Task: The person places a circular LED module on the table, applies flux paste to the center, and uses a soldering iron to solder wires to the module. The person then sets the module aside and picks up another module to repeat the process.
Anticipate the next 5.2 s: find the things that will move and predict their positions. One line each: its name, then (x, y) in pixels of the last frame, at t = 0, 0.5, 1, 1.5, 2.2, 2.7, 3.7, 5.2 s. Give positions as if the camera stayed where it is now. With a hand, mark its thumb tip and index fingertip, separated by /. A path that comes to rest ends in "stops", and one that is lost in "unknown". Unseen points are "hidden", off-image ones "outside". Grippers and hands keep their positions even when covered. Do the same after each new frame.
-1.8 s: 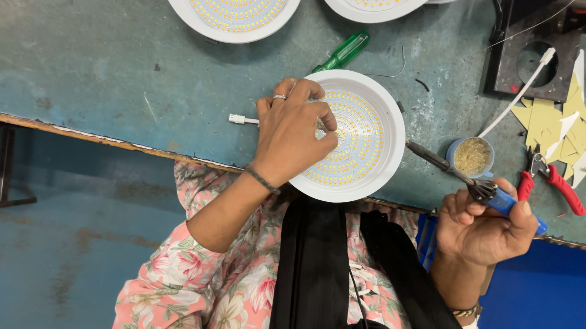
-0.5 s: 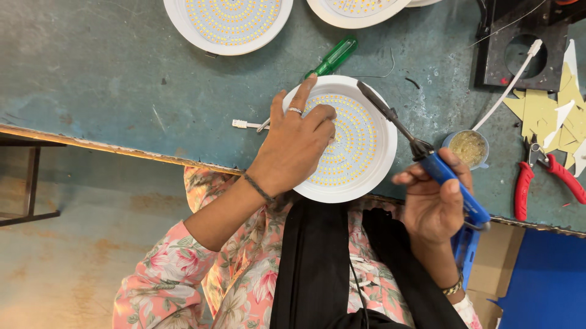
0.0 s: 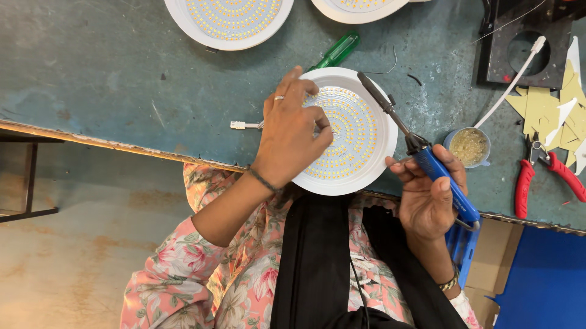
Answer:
round white LED module: (334, 132) (335, 131) (336, 132) (336, 132) (338, 132) (337, 132) (355, 148) (355, 147)
blue-handled soldering iron: (422, 153) (420, 153) (420, 153) (419, 156) (425, 152) (424, 153) (483, 193) (490, 188)
left hand: (325, 129)/(320, 132) (325, 133)/(320, 133) (329, 135)/(323, 134) (327, 134)/(324, 133) (328, 131)/(325, 131) (330, 135)/(327, 136) (344, 143)/(348, 140) (346, 143)/(348, 141)
right hand: (447, 184)/(435, 154) (445, 184)/(435, 152) (445, 184)/(435, 154) (443, 184)/(433, 156) (452, 181)/(441, 152) (450, 180)/(439, 150) (498, 193)/(535, 188) (509, 187)/(562, 180)

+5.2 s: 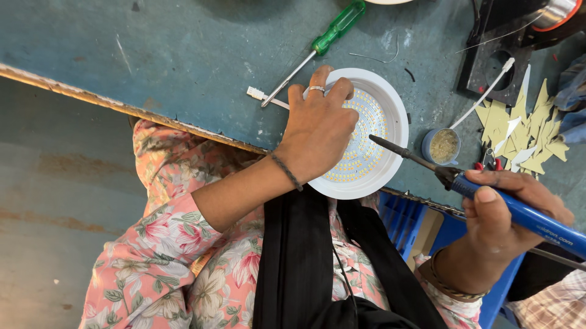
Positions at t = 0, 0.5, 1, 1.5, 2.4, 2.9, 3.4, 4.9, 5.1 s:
round white LED module: (348, 133) (348, 135) (350, 138) (343, 133) (310, 100) (312, 104) (346, 128) (336, 119) (335, 118)
blue-handled soldering iron: (467, 186) (457, 189) (480, 181) outside hidden hidden hidden hidden hidden
left hand: (340, 128)/(342, 126) (339, 130)/(337, 123) (340, 135)/(345, 122) (316, 175)/(353, 165) (295, 174)/(293, 153) (298, 180)/(295, 154) (306, 185)/(344, 170) (326, 121)/(321, 121) (325, 121)/(321, 121)
right hand: (484, 187)/(526, 185) (479, 198)/(482, 183) (469, 198)/(494, 169) outside (330, 127)/(328, 126) (327, 124)/(330, 123) (353, 183)/(345, 165) (369, 172)/(375, 160) (387, 170)/(392, 161)

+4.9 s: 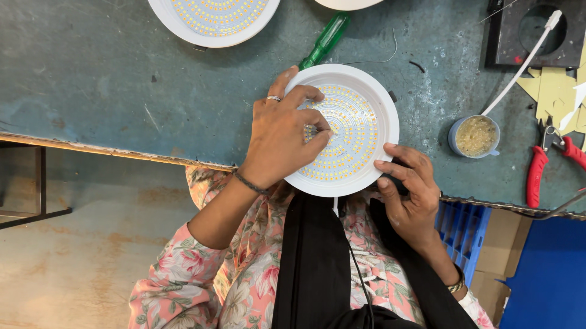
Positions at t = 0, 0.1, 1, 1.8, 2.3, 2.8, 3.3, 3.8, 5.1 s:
blue-handled soldering iron: hidden hidden hidden (468, 126) (463, 126) (462, 136) (474, 148) (457, 155) (445, 169)
right hand: (378, 177)/(382, 165) (396, 173)/(400, 163) outside (479, 108)/(467, 121) (473, 107)/(465, 120) (467, 120)/(462, 130) (489, 133)/(487, 140) (450, 143)/(455, 145) (421, 151)/(429, 152)

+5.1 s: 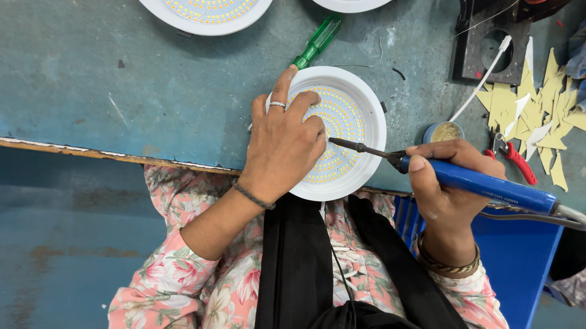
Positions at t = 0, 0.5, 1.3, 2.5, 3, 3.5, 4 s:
right hand: (416, 155)/(418, 155) (417, 152)/(420, 154) (422, 153)/(424, 155) (424, 151)/(425, 152) (426, 152)/(429, 153) (416, 155)/(421, 153) (404, 158)/(409, 154)

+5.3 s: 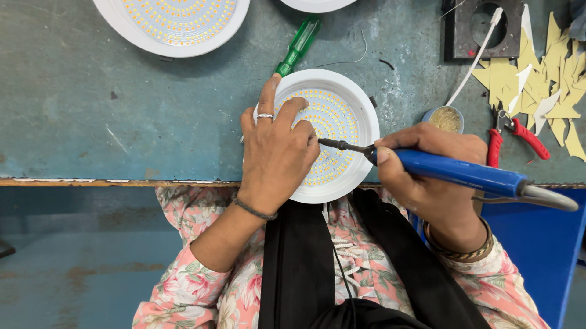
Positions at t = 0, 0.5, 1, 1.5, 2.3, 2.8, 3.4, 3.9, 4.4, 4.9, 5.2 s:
blue-handled soldering iron: (405, 160) (425, 157) (401, 158) (419, 157) (470, 68) (376, 46) (388, 43) (399, 41) (504, 101) (501, 95) (513, 98)
right hand: (378, 145)/(386, 143) (398, 144)/(405, 140) (371, 146)/(381, 144) (395, 142)/(400, 138) (484, 55)/(481, 68) (471, 38)/(454, 55) (471, 38)/(461, 49) (485, 32)/(482, 35) (497, 82)/(492, 88) (495, 75)/(492, 81) (512, 76)/(511, 81)

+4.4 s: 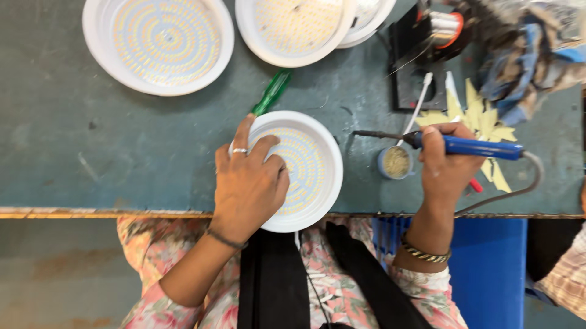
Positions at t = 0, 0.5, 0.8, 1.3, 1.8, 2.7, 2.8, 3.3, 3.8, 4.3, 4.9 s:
round white LED module: (286, 171) (285, 172) (285, 172) (285, 171) (298, 192) stops
blue-handled soldering iron: (438, 143) (435, 137) (444, 140) (463, 149) (458, 142) (440, 131) (439, 132) (448, 139) (448, 148) (432, 176) (437, 173)
left hand: (283, 171)/(277, 168) (283, 169)/(278, 167) (282, 169)/(276, 166) (282, 169)/(277, 165) (293, 187)/(287, 183) stops
right hand: (431, 127)/(428, 132) (429, 121)/(428, 126) (440, 123)/(441, 126) (488, 138)/(474, 142) (480, 133)/(467, 137) (442, 118)/(439, 124) (442, 120)/(439, 125) (449, 127)/(444, 131) (443, 137)/(441, 139) (427, 164)/(429, 166) (431, 160)/(433, 160)

